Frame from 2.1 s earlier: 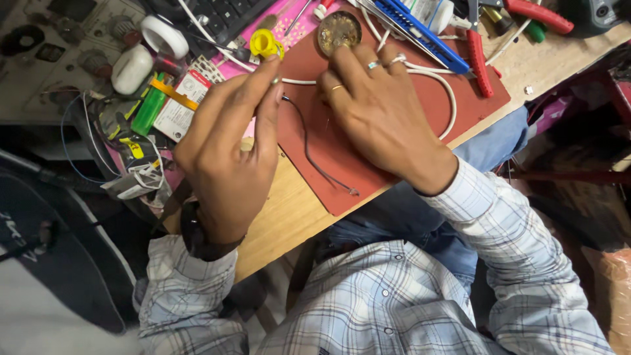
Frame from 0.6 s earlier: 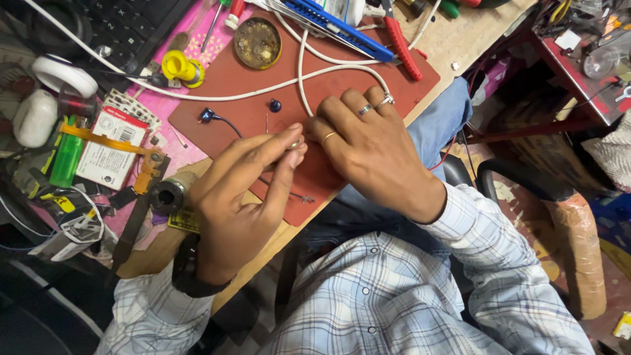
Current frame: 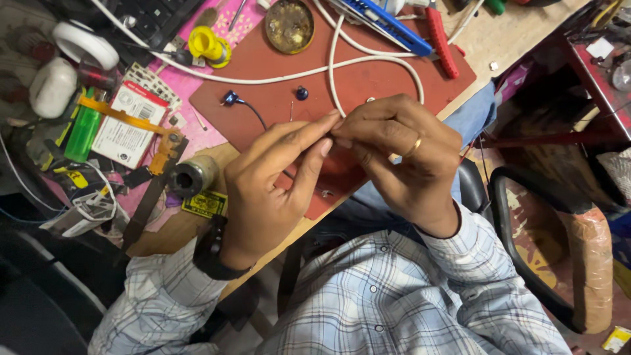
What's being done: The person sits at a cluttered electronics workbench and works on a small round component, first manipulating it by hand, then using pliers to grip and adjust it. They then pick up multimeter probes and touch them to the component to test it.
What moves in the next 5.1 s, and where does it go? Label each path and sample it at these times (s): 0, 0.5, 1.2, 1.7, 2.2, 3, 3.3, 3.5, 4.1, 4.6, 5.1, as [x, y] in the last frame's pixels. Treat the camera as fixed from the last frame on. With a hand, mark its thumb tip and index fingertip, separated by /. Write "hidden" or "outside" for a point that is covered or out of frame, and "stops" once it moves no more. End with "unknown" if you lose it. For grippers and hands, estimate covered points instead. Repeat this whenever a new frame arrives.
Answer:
small round metal component: [331, 135] [337, 137] [340, 139] [348, 150] [350, 154] [351, 155] [351, 154] [351, 154] [353, 160] stops
left hand: [323, 142]/[333, 114] [327, 144]/[329, 123] [329, 149]/[329, 129] [332, 158]/[335, 138] [335, 163]/[343, 141] [333, 161]/[341, 143] [334, 162]/[340, 145] [335, 162]/[338, 144] [337, 162]/[337, 153] [342, 168]/[340, 156] [342, 166]/[341, 155]
right hand: [355, 139]/[347, 124] [360, 139]/[349, 127] [356, 138]/[361, 126] [359, 142]/[369, 134] [364, 143]/[364, 137] [355, 144]/[371, 139] [353, 148]/[371, 137] [353, 154]/[369, 138] [354, 159]/[366, 143] stops

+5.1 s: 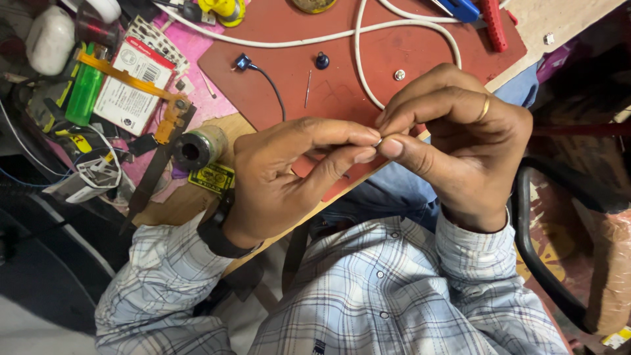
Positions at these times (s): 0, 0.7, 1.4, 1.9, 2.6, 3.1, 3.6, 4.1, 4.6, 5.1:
small round metal component: [380, 141] [377, 136] [407, 179] [374, 117] [369, 103] [380, 122] stops
red-handled cutting pliers: [493, 16] [493, 16] [493, 16] outside outside [439, 89] [412, 113] [403, 127] [397, 138] [398, 145]
left hand: [361, 147]/[362, 135] [362, 149]/[361, 130] [395, 183]/[399, 168] [361, 129]/[368, 111] [357, 113]/[360, 97] [364, 134]/[369, 115] [360, 139]/[360, 120] [362, 138]/[365, 120] stops
right hand: [381, 140]/[393, 121] [386, 129]/[401, 115] [538, 2]/outside [508, 23]/outside [533, 33]/outside [426, 115]/[436, 63] [441, 133]/[411, 83] [431, 142]/[403, 86] [428, 154]/[401, 90] [424, 158]/[405, 95]

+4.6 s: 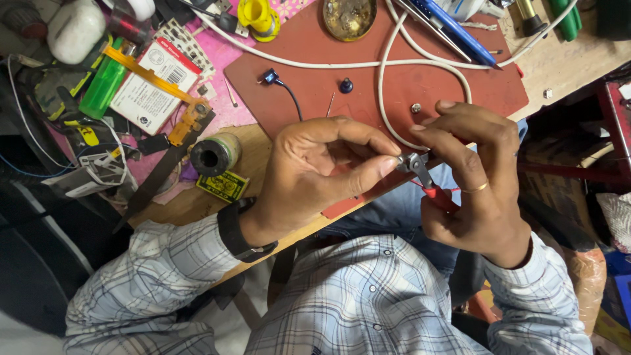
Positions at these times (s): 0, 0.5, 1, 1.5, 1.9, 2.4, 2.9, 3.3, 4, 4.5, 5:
small round metal component: [399, 159] [400, 159] [399, 164] [398, 171] [399, 172] [396, 163] [398, 158] [397, 171] stops
red-handled cutting pliers: [429, 180] [427, 186] [427, 185] [429, 185] [433, 180] [431, 164] [459, 214] [420, 208] [433, 211] stops
right hand: [434, 188]/[423, 129] [430, 191]/[424, 134] [429, 186]/[419, 143] [435, 180]/[415, 144] [434, 179]/[417, 133] [444, 153]/[422, 115] [448, 209]/[437, 168] [430, 218]/[389, 194] [433, 216]/[398, 216] stops

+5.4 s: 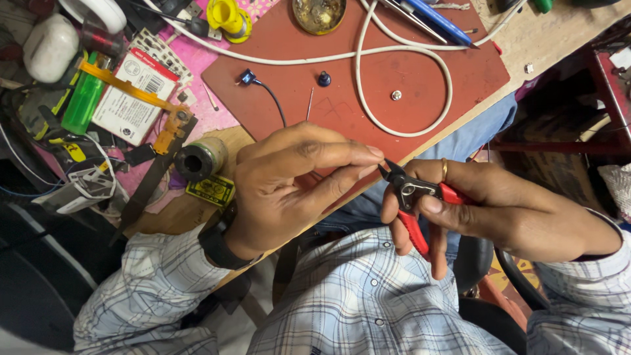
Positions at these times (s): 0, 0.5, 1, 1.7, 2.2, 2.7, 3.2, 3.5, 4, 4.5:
right hand: [423, 200]/[392, 207] [415, 196]/[385, 214] [410, 200]/[378, 214] [412, 199]/[383, 219] [411, 202]/[378, 220] [412, 200]/[389, 229] [407, 199]/[389, 229] [411, 202]/[384, 227] [418, 197]/[385, 226] [418, 196]/[381, 216]

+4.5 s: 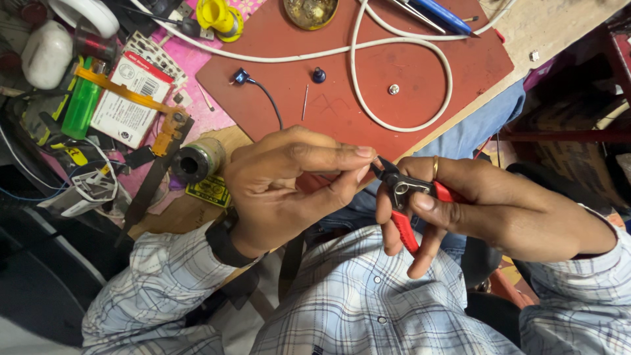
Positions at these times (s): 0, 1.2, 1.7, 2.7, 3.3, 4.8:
right hand: [415, 192]/[378, 213] [408, 195]/[376, 217] [408, 203]/[384, 220] [410, 203]/[378, 226] stops

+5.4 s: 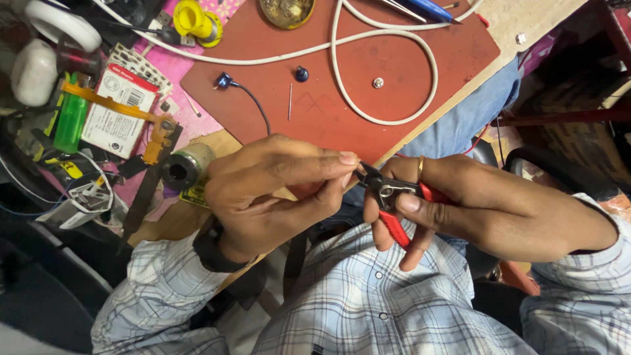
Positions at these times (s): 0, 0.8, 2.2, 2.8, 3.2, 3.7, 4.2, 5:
right hand: [396, 199]/[376, 222] [393, 195]/[367, 215] [391, 196]/[364, 219] [390, 195]/[363, 220] [391, 197]/[366, 219] [392, 196]/[363, 217] [393, 195]/[370, 220] [392, 198]/[365, 223]

